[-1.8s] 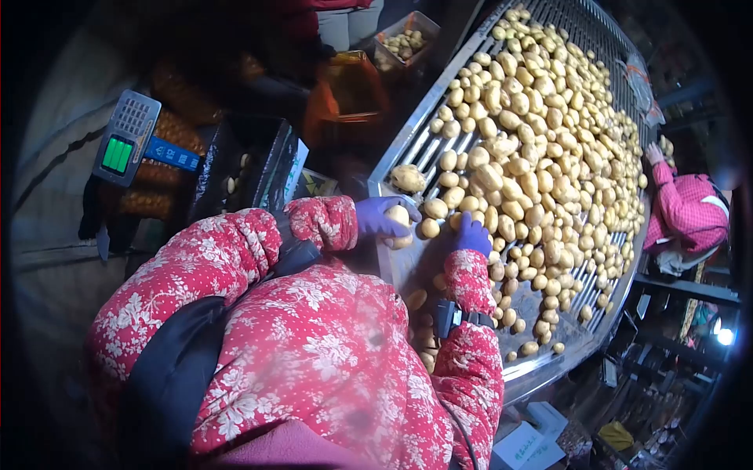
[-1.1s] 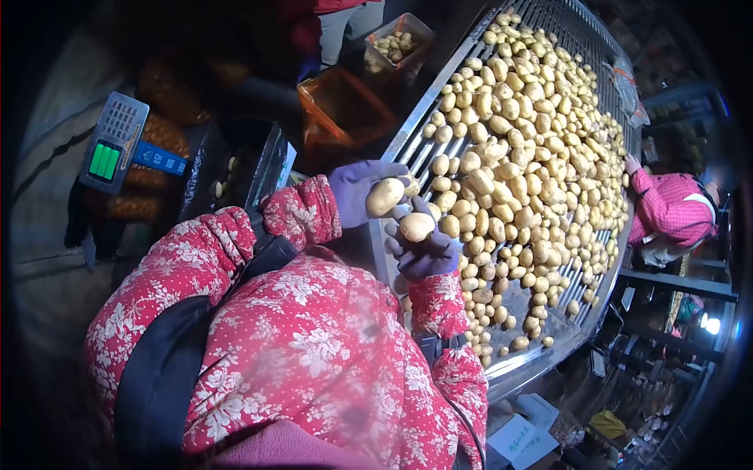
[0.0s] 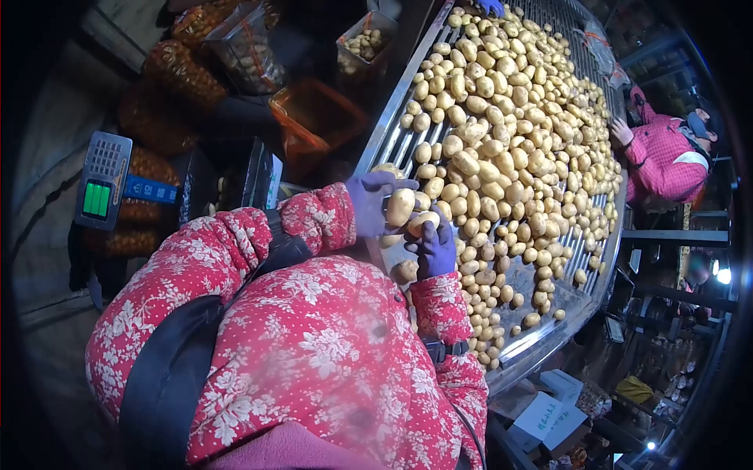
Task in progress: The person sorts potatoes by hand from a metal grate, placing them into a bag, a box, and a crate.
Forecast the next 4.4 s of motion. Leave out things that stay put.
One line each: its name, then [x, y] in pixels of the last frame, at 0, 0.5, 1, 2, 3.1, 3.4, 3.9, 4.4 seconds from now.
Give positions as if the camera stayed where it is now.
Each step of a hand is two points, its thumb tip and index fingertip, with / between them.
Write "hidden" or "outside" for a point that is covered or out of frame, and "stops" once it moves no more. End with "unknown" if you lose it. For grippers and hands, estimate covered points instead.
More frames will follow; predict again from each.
oval yellow potato: [399, 207] [385, 221] [280, 200] hidden hidden hidden hidden hidden
round yellow potato: [424, 223] [403, 221] [262, 194] hidden hidden hidden hidden hidden
handful of oval potatoes: hidden hidden hidden [386, 224] [383, 199] [388, 204] [386, 201] [373, 194]
small yellow potato: hidden hidden hidden hidden hidden hidden [440, 207] [405, 216]
left hand: [402, 225]/[416, 197] [392, 196]/[416, 208] [259, 171]/[285, 182] [379, 201]/[397, 209] [391, 178]/[414, 197] [391, 185]/[404, 188] [396, 176]/[412, 176] [364, 175]/[382, 171]
right hand: [429, 220]/[431, 208] [420, 218]/[415, 208] [430, 242]/[423, 235] [410, 215]/[420, 209] [454, 226]/[459, 222] [454, 207]/[469, 198] [430, 218]/[448, 199] [404, 215]/[402, 205]

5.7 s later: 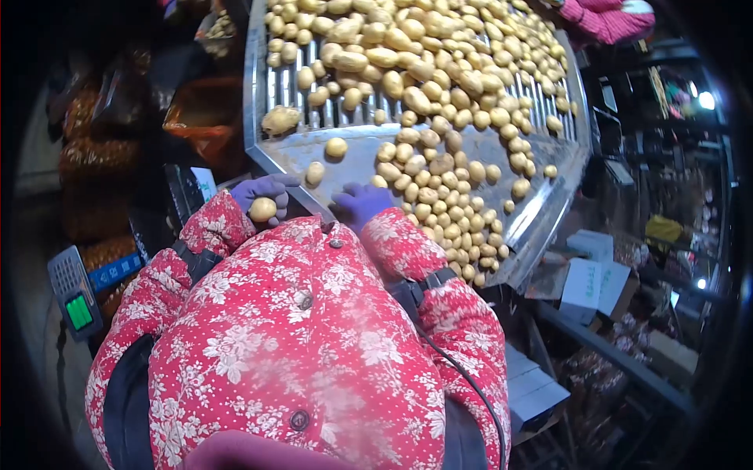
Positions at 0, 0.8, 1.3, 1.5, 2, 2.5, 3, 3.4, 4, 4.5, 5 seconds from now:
small round potato: [262, 210] [156, 228] hidden hidden hidden hidden hidden hidden hidden hidden hidden
handful of small potatoes: hidden hidden hidden hidden hidden hidden [291, 148] [292, 170] [303, 186] [302, 184] [310, 178]
left hand: [277, 181]/[293, 179] [158, 218]/[164, 213] [261, 155]/[280, 156] [335, 160]/[358, 176] [321, 163]/[329, 153] [301, 173]/[311, 142] [303, 149]/[306, 135] [287, 150]/[311, 139] [292, 147]/[336, 166] [301, 184]/[320, 144] [304, 179]/[319, 145]
right hand: [337, 207]/[335, 188] [472, 262]/[473, 256] [436, 271]/[452, 268] [431, 260]/[439, 258] [429, 250]/[437, 243] [444, 147]/[454, 136] [403, 165]/[422, 141] [408, 124]/[430, 106] [439, 92]/[457, 80] [445, 132]/[437, 110] [485, 118]/[497, 98]

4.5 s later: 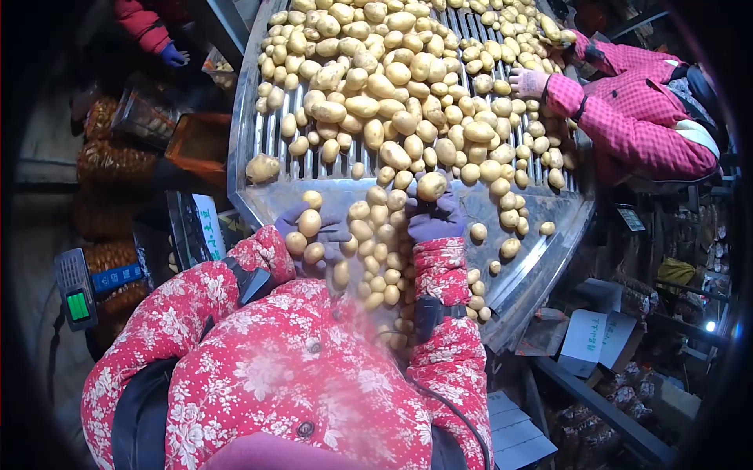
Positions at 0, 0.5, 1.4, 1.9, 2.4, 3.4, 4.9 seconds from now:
handful of small potatoes: [306, 239] [314, 234] [283, 222] [274, 229] [199, 243] hidden hidden
round blemished potato: hidden hidden hidden [341, 182] [353, 235] hidden hidden
handful of large potatoes: hidden hidden hidden hidden hidden [298, 213] [298, 185]
left hand: [305, 239]/[325, 203] [309, 234]/[324, 204] [275, 216]/[292, 191] [253, 194]/[290, 195] [177, 231]/[193, 227] [299, 182]/[312, 171] [298, 174]/[311, 172]
right hand: [439, 198]/[434, 176] [480, 182]/[492, 163] [304, 237]/[311, 200] [354, 181]/[330, 176] [355, 202]/[350, 219] [340, 151]/[339, 118] [412, 112]/[423, 90]

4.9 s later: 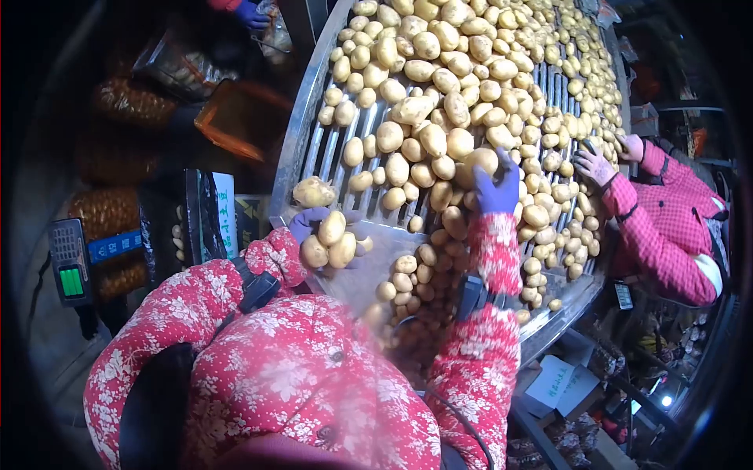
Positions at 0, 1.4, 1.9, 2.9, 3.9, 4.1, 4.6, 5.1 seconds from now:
large lumpy potato: [313, 192] [313, 192] [313, 192] [313, 192] [313, 192] [313, 192] [318, 199] [324, 210]
handful of large potatoes: [328, 242] [260, 223] hidden hidden hidden hidden hidden hidden
pair of large potatoes: [480, 164] [445, 211] [318, 216] [388, 248] hidden hidden hidden hidden
pair of yellow potatoes: hidden hidden hidden hidden [242, 178] [204, 124] hidden hidden
left hand: [331, 230]/[346, 226] [252, 184]/[282, 183] [215, 156]/[247, 155] [369, 151]/[382, 115] [241, 165]/[261, 163] [186, 115]/[209, 115] [322, 208]/[346, 182] [323, 181]/[353, 173]
right hand: [476, 171]/[496, 149] [469, 199]/[437, 178] [321, 189]/[316, 175] [384, 251]/[392, 217] [315, 277]/[324, 251] [348, 246]/[357, 225] [395, 205]/[407, 176] [438, 206]/[469, 187]

